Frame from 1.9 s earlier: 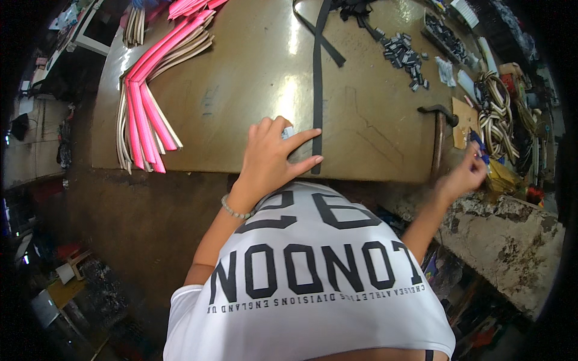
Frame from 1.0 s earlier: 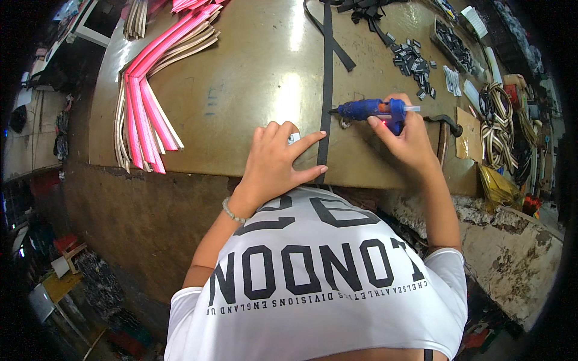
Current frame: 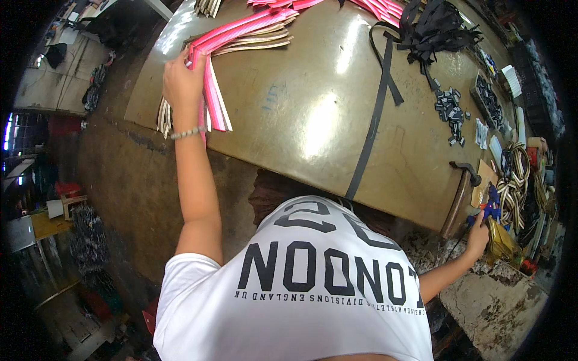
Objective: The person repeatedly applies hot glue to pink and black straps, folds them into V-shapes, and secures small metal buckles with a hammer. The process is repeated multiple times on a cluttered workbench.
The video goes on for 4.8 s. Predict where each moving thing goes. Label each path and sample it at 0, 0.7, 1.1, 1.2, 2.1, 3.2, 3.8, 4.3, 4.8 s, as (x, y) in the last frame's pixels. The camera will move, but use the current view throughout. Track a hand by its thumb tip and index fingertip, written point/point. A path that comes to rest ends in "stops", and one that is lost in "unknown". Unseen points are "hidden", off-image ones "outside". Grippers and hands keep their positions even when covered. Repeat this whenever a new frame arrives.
blue hot glue gun: (491, 202) (491, 206) (491, 206) (491, 206) (491, 206) (491, 206) (463, 151) (419, 135) (497, 190)
pink V-shaped strap: (195, 52) (433, 122) (377, 127) (374, 126) stops
black-and-white printed labels: (332, 140) (318, 101) (352, 123) (347, 126) hidden hidden hidden hidden hidden
left hand: (205, 53)/(190, 52) (378, 107)/(381, 76) (371, 124)/(367, 116) (367, 136)/(367, 124) (342, 198)/(349, 190) (359, 135)/(363, 129) stops
right hand: (485, 207)/(478, 222) (445, 136)/(454, 101) (384, 133)/(387, 128) (383, 134)/(385, 128) (380, 136)/(381, 128) (384, 151)/(393, 136) (461, 163)/(472, 161) (404, 140)/(424, 129) (490, 189)/(489, 194)

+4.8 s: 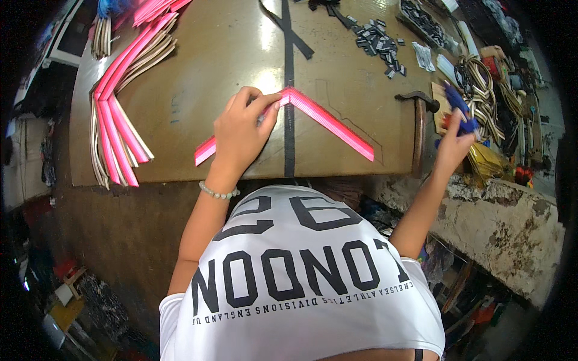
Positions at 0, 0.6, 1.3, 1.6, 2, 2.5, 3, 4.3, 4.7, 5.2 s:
blue hot glue gun: (461, 110) (460, 138) stops
wooden-handled claw hammer: (420, 121) (420, 121) (420, 121) (420, 121) (420, 121) (420, 121) (420, 121) (324, 123) (395, 100) (409, 101)
pink V-shaped strap: (289, 95) (290, 94) (290, 105) (290, 106) (290, 106) (291, 110) (291, 110) (284, 110) (288, 106) (302, 102)
long black webbing strap: (289, 81) (289, 81) (289, 81) (287, 95) (289, 94) (292, 91) (289, 85) (285, 83) (285, 83) (309, 82)
small black-and-grey tag: hidden (386, 67) (294, 106) (296, 106) (294, 105) (294, 106) (295, 107) (295, 107) (295, 107) hidden
black-and-white printed labels: hidden hidden hidden hidden (263, 134) hidden hidden (247, 134) (260, 143) (280, 158)
left hand: (278, 106)/(276, 98) (266, 103)/(260, 103) (278, 178)/(286, 155) (283, 165)/(291, 135) (283, 126)/(277, 119) (284, 114)/(274, 108) (287, 116)/(288, 97) (259, 121)/(259, 109) (276, 122)/(268, 117) (300, 131)/(301, 113)
right hand: (452, 111)/(454, 116) (381, 73)/(388, 75) (293, 114)/(308, 120) (297, 110)/(311, 109) (295, 112)/(308, 109) (288, 109)/(294, 86) (298, 71)/(298, 61) (314, 139)/(327, 131) (393, 111)/(404, 103) (292, 109)/(295, 113)

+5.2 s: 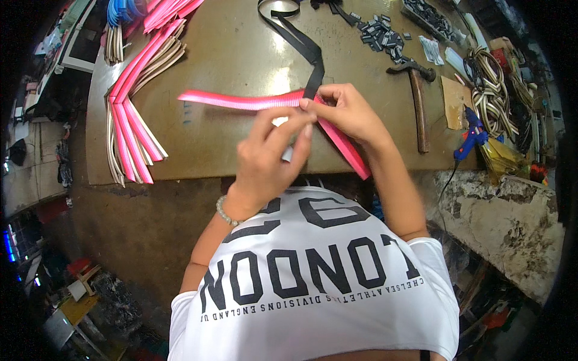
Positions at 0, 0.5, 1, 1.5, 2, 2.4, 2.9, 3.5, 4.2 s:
blue hot glue gun: (472, 132) (472, 132) (472, 132) (472, 132) (472, 132) (472, 132) (472, 132) (449, 92) (347, 115)
pink V-shaped strap: (309, 99) (297, 114) (298, 109) (302, 113) (293, 111) (317, 121) (298, 113) (303, 102) (304, 102)
long black webbing strap: (315, 79) (309, 67) (309, 146) (312, 169) (312, 171) (319, 167) (299, 160) stops
curled black webbing strap: (274, 22) (293, 32) (414, 110) (414, 109) (414, 116) (414, 125) (374, 36) stops
black-and-white printed labels: (287, 154) hidden hidden hidden (385, 120) (396, 119) hidden hidden hidden
left hand: (306, 127)/(306, 110) (285, 111)/(283, 106) (288, 110)/(290, 101) (291, 116)/(296, 107) (394, 141)/(386, 127) (392, 145)/(389, 133) (295, 89)/(287, 74) (286, 119)/(291, 110) (283, 117)/(289, 110)
right hand: (299, 106)/(304, 111) (302, 100)/(293, 70) (314, 133)/(307, 121) (324, 164)/(319, 162) (318, 168)/(306, 161) (311, 169)/(309, 164) (331, 162)/(319, 143) (445, 102)/(447, 102) (342, 133)/(357, 112)

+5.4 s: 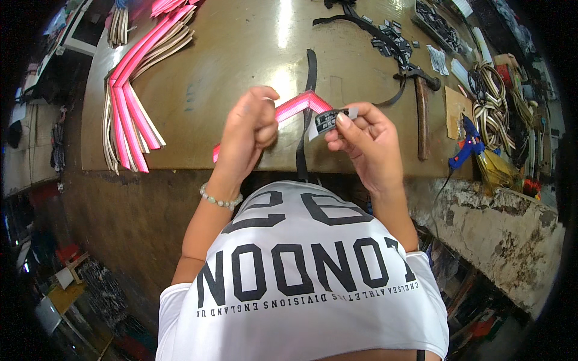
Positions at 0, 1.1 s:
black-and-white printed labels: (331, 120) (317, 126)
left hand: (257, 95)/(277, 97) (313, 127)/(310, 122)
right hand: (341, 122)/(336, 113) (330, 127)/(324, 119)

